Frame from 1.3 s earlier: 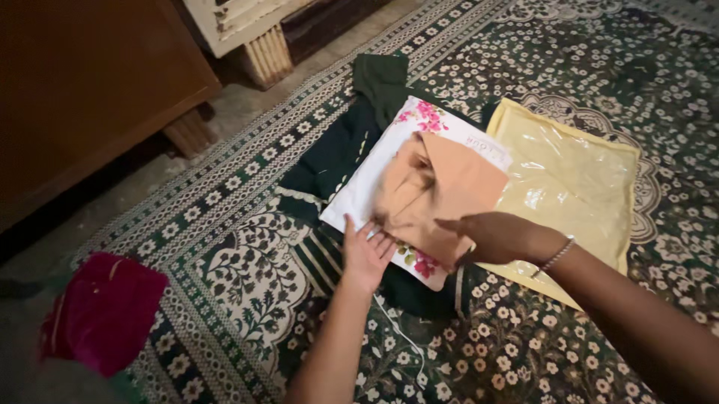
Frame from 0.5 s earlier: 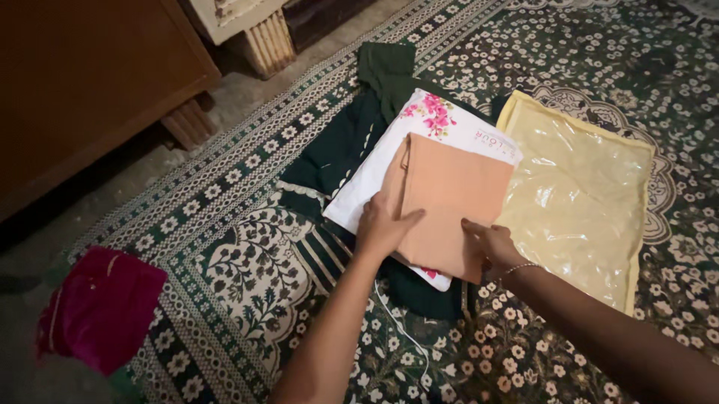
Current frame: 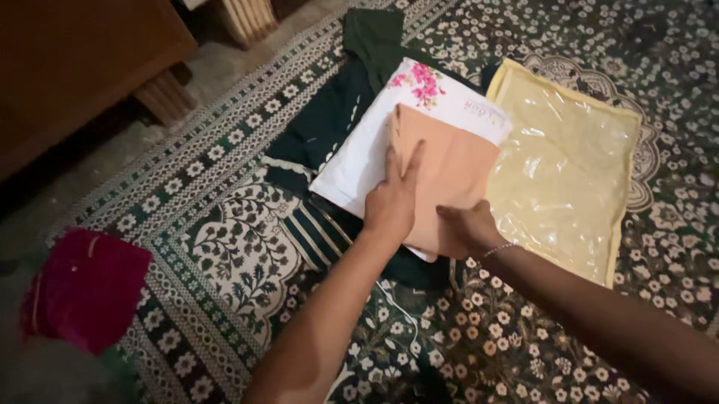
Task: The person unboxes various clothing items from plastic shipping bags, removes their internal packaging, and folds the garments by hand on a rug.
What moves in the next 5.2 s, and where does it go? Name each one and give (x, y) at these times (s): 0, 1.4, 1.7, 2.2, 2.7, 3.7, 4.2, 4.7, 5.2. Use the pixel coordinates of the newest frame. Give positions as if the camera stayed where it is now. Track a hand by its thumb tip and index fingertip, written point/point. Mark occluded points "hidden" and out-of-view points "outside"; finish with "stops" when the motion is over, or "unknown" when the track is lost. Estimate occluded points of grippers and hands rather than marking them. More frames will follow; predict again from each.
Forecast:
peach folded cloth: (442, 180) (331, 199) (329, 196) (279, 212) (404, 185) (380, 231) hidden hidden hidden
white floral Shiv Tex garment bag: (376, 140) (425, 145) (424, 146) (406, 129) (394, 98) (404, 129) (406, 149) (395, 161) (400, 157)
left hand: (401, 202)/(414, 153) (360, 215)/(332, 200) (348, 217)/(338, 214) (324, 221)/(290, 205) (385, 218)/(392, 174) (361, 218)/(358, 212) (406, 195)/(401, 174) (379, 208)/(371, 179) (396, 217)/(387, 183)
right hand: (442, 206)/(465, 206) (387, 227)/(386, 217) (388, 225)/(389, 216) (398, 158)/(401, 155) (408, 135)/(413, 140) (388, 205)/(393, 186) (367, 232)/(368, 213) (358, 237)/(364, 220) (361, 238)/(366, 222)

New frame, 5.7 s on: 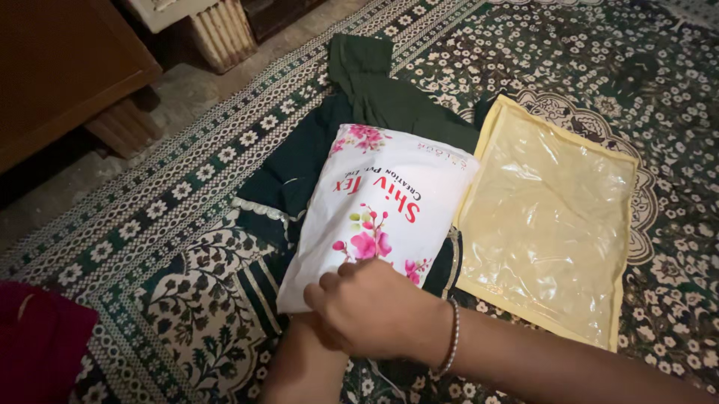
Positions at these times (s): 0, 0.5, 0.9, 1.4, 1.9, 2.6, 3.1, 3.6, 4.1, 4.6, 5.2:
white floral Shiv Tex garment bag: (382, 213) (365, 228) (377, 228) (368, 226) (371, 227) (390, 143) (383, 207) (382, 198) (380, 199) (387, 186) (409, 185)
left hand: (379, 250)/(365, 217) (386, 272)/(376, 236) (400, 256)/(384, 219) (374, 316)/(365, 272) (347, 323)/(333, 282) (385, 253)/(365, 215) (390, 279)/(390, 275) (355, 277)/(362, 274) (328, 245)/(353, 235) (354, 223)/(355, 215) (364, 259)/(348, 257)
right hand: (330, 325)/(336, 303) (330, 313)/(335, 289) (363, 229)/(361, 194) (362, 236)/(369, 191) (422, 214)/(429, 231) (381, 138)/(377, 140) (371, 221)/(373, 212) (381, 292)/(371, 239) (408, 282)/(382, 254) (430, 286)/(392, 257) (492, 263)/(483, 270)

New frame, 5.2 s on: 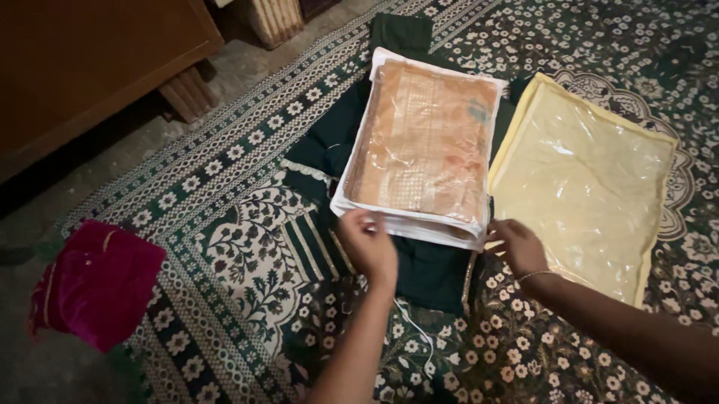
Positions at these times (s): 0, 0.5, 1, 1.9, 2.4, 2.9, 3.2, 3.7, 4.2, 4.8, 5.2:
white floral Shiv Tex garment bag: (424, 146) (415, 147) (417, 147) (413, 143) (402, 153) (380, 195) (367, 200) (372, 195) (340, 180) (71, 154) outside
left hand: (380, 214)/(366, 212) (468, 248)/(463, 238) (472, 258)/(466, 234) (462, 240)/(457, 241) (353, 227)/(351, 228) (279, 255)/(275, 258) (361, 211)/(339, 181) (303, 221)/(300, 219) (264, 215)/(237, 196) outside outside
right hand: (499, 220)/(490, 227) (481, 239)/(481, 242) (474, 234)/(478, 241) (465, 233)/(461, 245) (464, 237)/(464, 249) (475, 288)/(484, 276) (381, 202)/(373, 155) (432, 154)/(440, 161) (405, 128)/(406, 132) (152, 53)/(157, 7) outside

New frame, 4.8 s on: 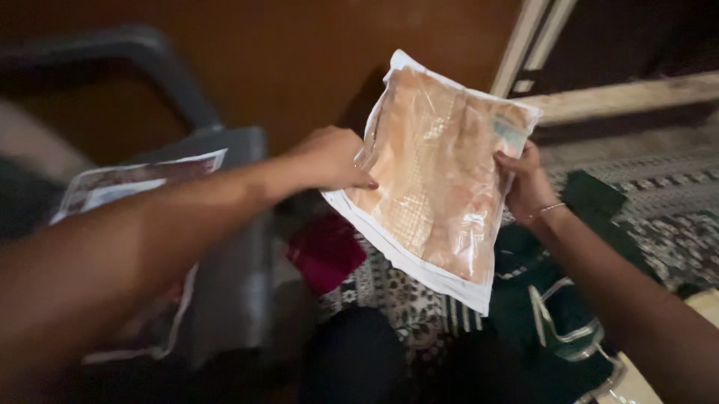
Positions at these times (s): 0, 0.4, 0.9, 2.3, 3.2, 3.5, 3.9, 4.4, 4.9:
white floral Shiv Tex garment bag: (436, 180) (265, 175) (130, 239) (150, 294) (155, 257) (129, 259) hidden hidden hidden
dark teal garment with gold trim: (550, 309) (550, 309) (550, 309) (550, 309) (550, 309) (550, 309) (550, 309) (550, 309) (671, 300)
left hand: (371, 189)/(349, 168) (166, 197)/(151, 180) (44, 291)/(22, 298) (96, 310)/(58, 279) (103, 302)/(105, 261) (133, 254)/(134, 211) (418, 189)/(431, 161) (519, 316)/(534, 275) (514, 278)/(513, 274)
right hand: (499, 156)/(509, 135) (334, 134)/(338, 106) (213, 209)/(222, 208) (220, 245)/(234, 239) (311, 191)/(312, 170) (404, 202)/(404, 185) (538, 213)/(540, 197) (605, 339)/(625, 323) (533, 351)/(533, 330)

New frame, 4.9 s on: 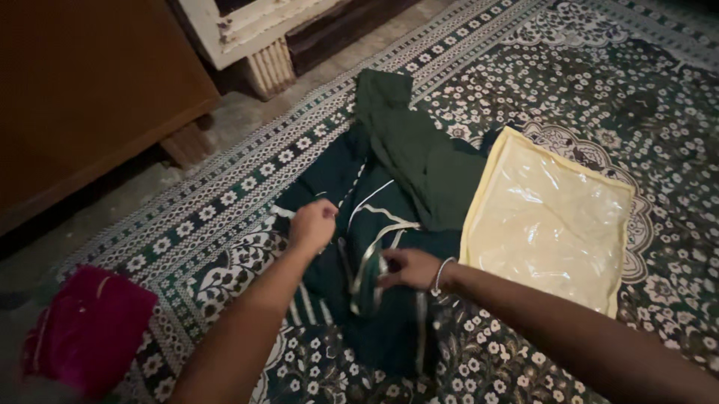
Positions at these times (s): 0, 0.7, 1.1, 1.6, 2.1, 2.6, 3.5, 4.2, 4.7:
dark olive green leggings: (418, 151) (415, 144) (385, 160) (379, 212) (374, 213) (395, 154) (402, 204) (351, 220) (396, 201)
dark teal garment with gold trim: (376, 241) (360, 233) (369, 259) stops
left hand: (340, 219)/(341, 213) (383, 252)/(383, 220) (341, 193)/(353, 205) (356, 233)/(358, 220) (370, 217)/(369, 208) (302, 174)/(294, 172) (266, 197)/(265, 191) (172, 255)/(172, 259) (314, 140)/(329, 148)
right hand: (382, 283)/(379, 257) (430, 220)/(430, 196) (389, 251)/(372, 234) (402, 254)/(402, 214) (442, 301)/(457, 295) (504, 182)/(487, 171) (378, 234)/(375, 202) (379, 244)/(369, 211) (457, 150)/(413, 165)

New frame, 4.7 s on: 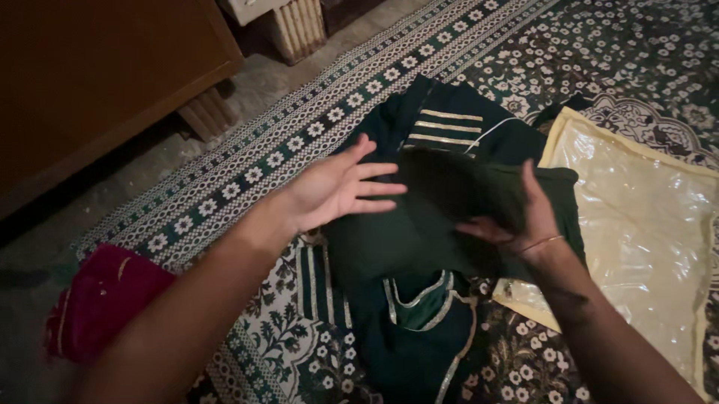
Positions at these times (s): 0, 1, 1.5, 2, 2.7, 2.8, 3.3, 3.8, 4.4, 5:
dark olive green leggings: (449, 219) (448, 215) (490, 201) (527, 210) (524, 199) (529, 189) (641, 226) (631, 253) (581, 247) (582, 281)
yellow clear-front garment bag: (635, 230) (635, 230) (635, 230) (635, 230) (631, 222) (630, 222) (691, 242) outside stops
left hand: (360, 144)/(372, 149) (363, 222)/(347, 218) (422, 165)/(423, 156) (514, 214)/(521, 194) (494, 186)/(495, 169) (501, 176)/(509, 158) (589, 197)/(609, 179) (619, 181)/(629, 161) (547, 265)/(536, 235) (562, 341)/(521, 309)
right hand: (531, 162)/(468, 173) (554, 224)/(552, 222) (508, 200)/(500, 185) (586, 220)/(572, 223) (516, 301)/(544, 259) (527, 304)/(537, 258) (664, 345)/(648, 317) (676, 264)/(655, 249) (582, 280)/(636, 260) (655, 292)/(678, 266)

